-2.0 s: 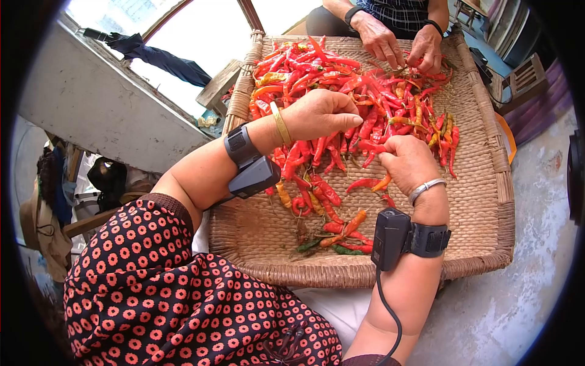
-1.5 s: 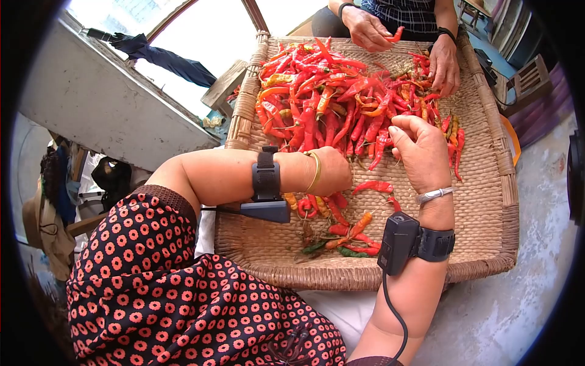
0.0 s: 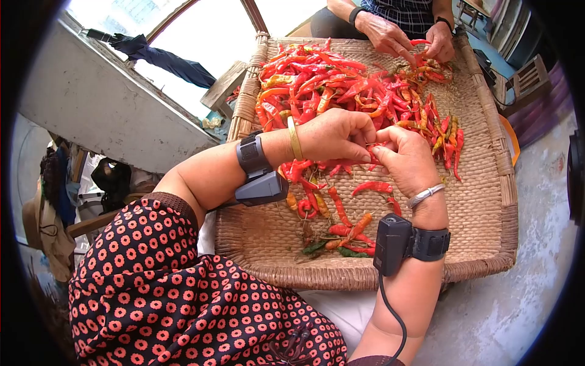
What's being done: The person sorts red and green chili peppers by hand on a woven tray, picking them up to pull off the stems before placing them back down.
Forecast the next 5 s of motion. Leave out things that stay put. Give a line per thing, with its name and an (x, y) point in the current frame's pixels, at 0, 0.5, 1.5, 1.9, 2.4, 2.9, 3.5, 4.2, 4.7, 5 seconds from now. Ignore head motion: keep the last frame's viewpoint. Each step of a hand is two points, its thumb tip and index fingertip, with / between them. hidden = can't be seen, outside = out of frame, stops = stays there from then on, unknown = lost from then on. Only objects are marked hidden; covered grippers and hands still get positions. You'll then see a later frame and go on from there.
orange chili pepper: (360, 225) (360, 225) (367, 221) (389, 148) hidden hidden hidden hidden hidden hidden
curved red chili pepper: (372, 187) (372, 187) (372, 187) (372, 187) (372, 187) (372, 187) (372, 187) (350, 183) (335, 180) hidden
long red chili pepper: hidden hidden hidden hidden hidden (355, 177) (364, 140) hidden hidden hidden
long orange-red chili pepper: hidden hidden hidden hidden hidden hidden (399, 112) (383, 146) stops
slim red chili pepper: (394, 205) (394, 205) (394, 205) (394, 205) (394, 205) (394, 205) (394, 205) (370, 198) hidden hidden
left hand: (366, 160)/(366, 144) (330, 213)/(335, 200) (345, 243)/(351, 232) (367, 160)/(375, 148) (334, 115)/(335, 109) (362, 155)/(367, 151) (357, 148)/(365, 135) (361, 193)/(360, 182) (341, 168)/(344, 150) (344, 197)/(346, 185)
right hand: (375, 149)/(373, 142) (403, 119)/(405, 112) (393, 124)/(394, 121) (395, 124)/(395, 121) (389, 130)/(390, 126) (373, 135)/(370, 126) (406, 129)/(407, 119) (392, 130)/(393, 123) (402, 123)/(402, 117) (395, 127)/(396, 123)

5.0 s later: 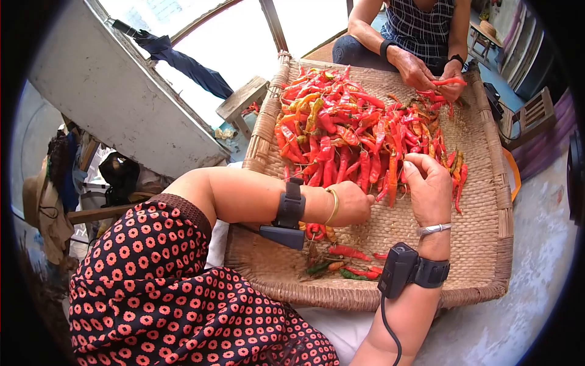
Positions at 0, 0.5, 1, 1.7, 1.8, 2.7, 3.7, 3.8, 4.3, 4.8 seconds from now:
tapered red chili pepper: (347, 252) (347, 252) (347, 252) (347, 252) (347, 252) (367, 245) (374, 160) stops
left hand: (351, 222)/(354, 211) (386, 187)/(381, 179) (365, 177)/(370, 172) (360, 202)/(361, 190) (353, 229)/(355, 216) (355, 238)/(356, 231) (365, 175)/(372, 163) stops
right hand: (406, 162)/(407, 157) (390, 179)/(391, 172) (414, 158)/(415, 152) (425, 150)/(428, 137) (429, 148)/(435, 132) (419, 162)/(417, 154) (415, 300)/(418, 297) (417, 294)/(422, 291) (419, 290)/(432, 292) (428, 290)/(434, 290)

